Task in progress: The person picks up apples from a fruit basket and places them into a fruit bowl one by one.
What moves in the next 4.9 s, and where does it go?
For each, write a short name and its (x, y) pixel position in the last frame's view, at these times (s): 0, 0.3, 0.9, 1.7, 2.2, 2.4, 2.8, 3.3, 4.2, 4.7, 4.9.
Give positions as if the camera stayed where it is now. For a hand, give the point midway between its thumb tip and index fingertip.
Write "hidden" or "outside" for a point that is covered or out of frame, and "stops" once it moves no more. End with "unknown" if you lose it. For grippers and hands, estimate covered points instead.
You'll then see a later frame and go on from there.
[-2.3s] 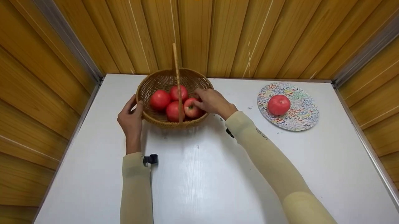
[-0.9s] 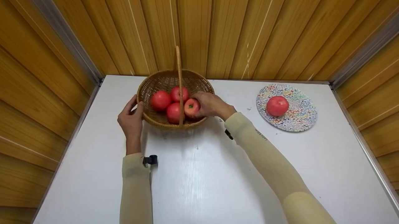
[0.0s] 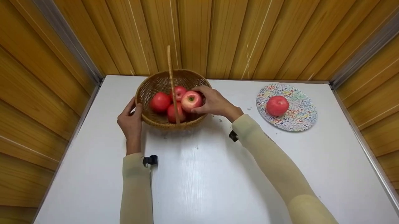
red-yellow apple: (191, 101) (193, 101) (202, 96) (229, 93) (252, 93) (262, 93) (279, 93) (292, 96) (298, 89) (292, 92) (291, 93)
right hand: (195, 103) (196, 103) (206, 97) (235, 95) (258, 94) (267, 94) (285, 94) (299, 97) (304, 89) (299, 91) (298, 91)

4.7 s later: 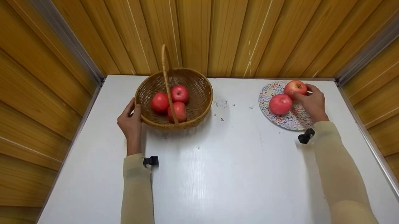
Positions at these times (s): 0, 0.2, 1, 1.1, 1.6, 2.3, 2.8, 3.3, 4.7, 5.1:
right hand: (303, 89) (302, 89) (302, 91) (301, 91) (301, 92) (302, 77) (271, 74) (236, 79) (185, 110) (182, 112)

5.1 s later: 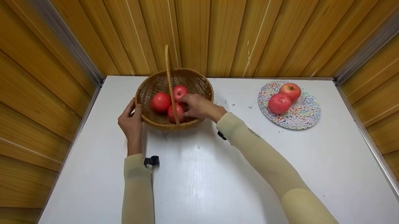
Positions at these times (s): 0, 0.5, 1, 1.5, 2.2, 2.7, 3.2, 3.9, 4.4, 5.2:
red apple: (177, 113) (177, 113) (178, 113) (179, 112) (180, 101) (190, 99) (207, 94) (238, 91) (264, 95) (291, 97)
right hand: (183, 112) (182, 111) (182, 112) (182, 112) (183, 102) (194, 99) (212, 94) (244, 91) (271, 94) (297, 95)

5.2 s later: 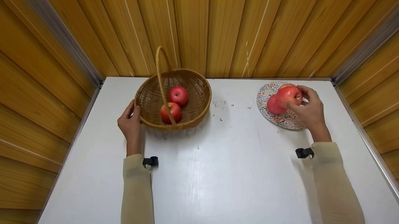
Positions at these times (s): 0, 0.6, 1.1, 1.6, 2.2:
red apple: (289, 98) (304, 105) (300, 111) stops
right hand: (296, 95) (310, 101) (305, 108) (305, 107) (313, 104)

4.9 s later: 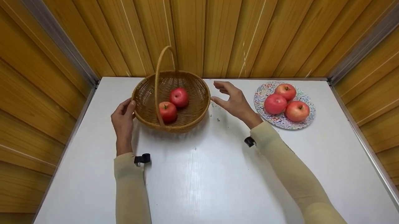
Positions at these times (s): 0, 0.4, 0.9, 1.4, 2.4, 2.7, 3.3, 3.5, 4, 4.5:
pinkish-red apple: (179, 98) (179, 98) (179, 98) (179, 98) (185, 104) (186, 106) (185, 107) (183, 102) (182, 97) (189, 95)
right hand: (216, 93) (212, 92) (198, 96) (191, 97) (187, 104) (188, 106) (188, 108) (186, 103) (186, 98) (195, 97)

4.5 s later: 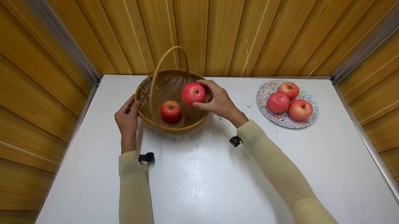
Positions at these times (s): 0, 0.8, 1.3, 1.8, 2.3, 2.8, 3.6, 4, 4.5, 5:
pinkish-red apple: (193, 94) (221, 90) (239, 93) (260, 100) (279, 105) (285, 111) (288, 115) (287, 115) (284, 114) (282, 113)
right hand: (198, 95) (226, 91) (245, 94) (266, 100) (284, 106) (291, 110) (295, 114) (294, 114) (290, 113) (287, 112)

